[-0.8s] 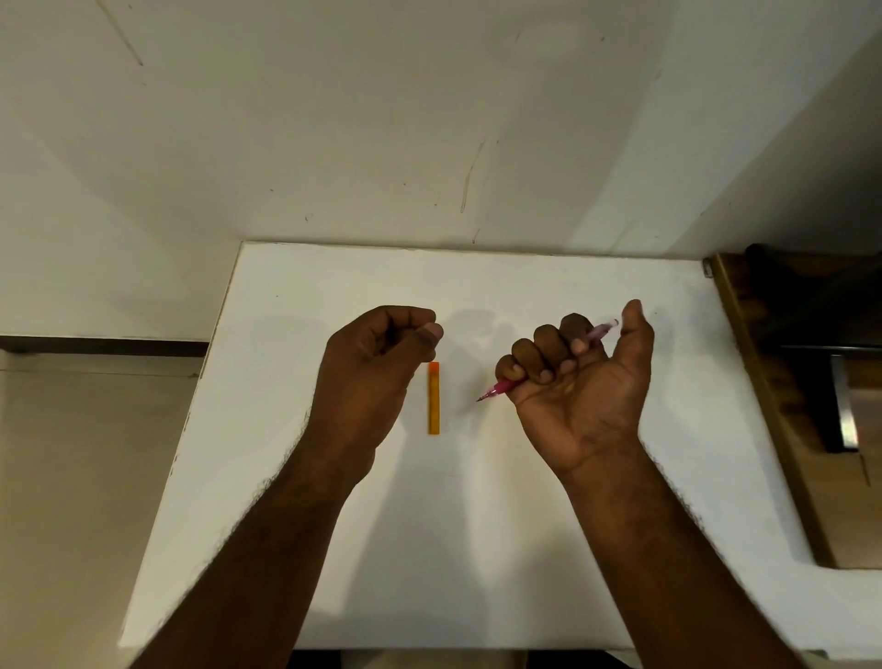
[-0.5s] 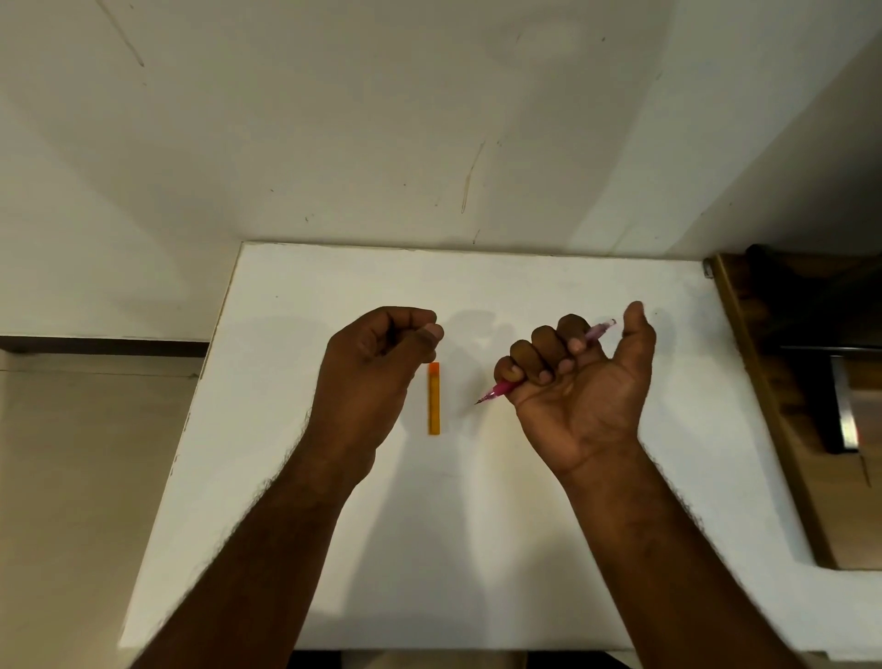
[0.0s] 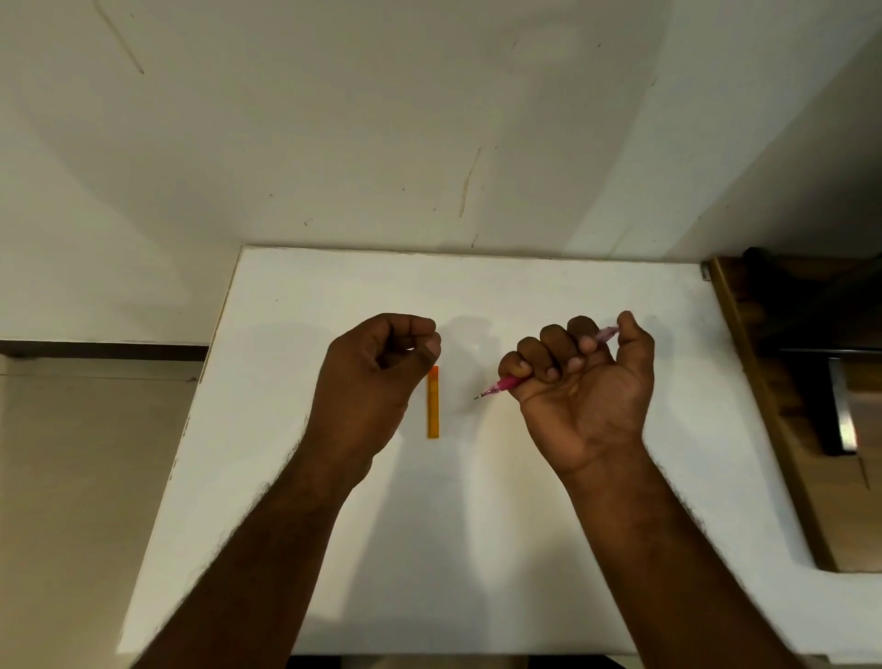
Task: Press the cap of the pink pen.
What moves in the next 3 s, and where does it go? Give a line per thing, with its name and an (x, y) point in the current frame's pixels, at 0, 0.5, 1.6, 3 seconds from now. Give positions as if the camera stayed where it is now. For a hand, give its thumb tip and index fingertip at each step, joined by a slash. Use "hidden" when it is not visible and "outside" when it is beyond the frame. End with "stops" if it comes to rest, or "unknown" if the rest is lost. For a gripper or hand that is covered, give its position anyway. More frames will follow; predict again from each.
pink pen: (550, 363) (565, 352) (563, 355) (490, 394)
left hand: (429, 343)/(430, 329) (469, 383)/(444, 341) (482, 380)/(458, 349) (436, 400)/(428, 370)
right hand: (611, 311)/(582, 352) (633, 313)/(605, 347) (627, 313)/(601, 351) (476, 367)/(501, 345)

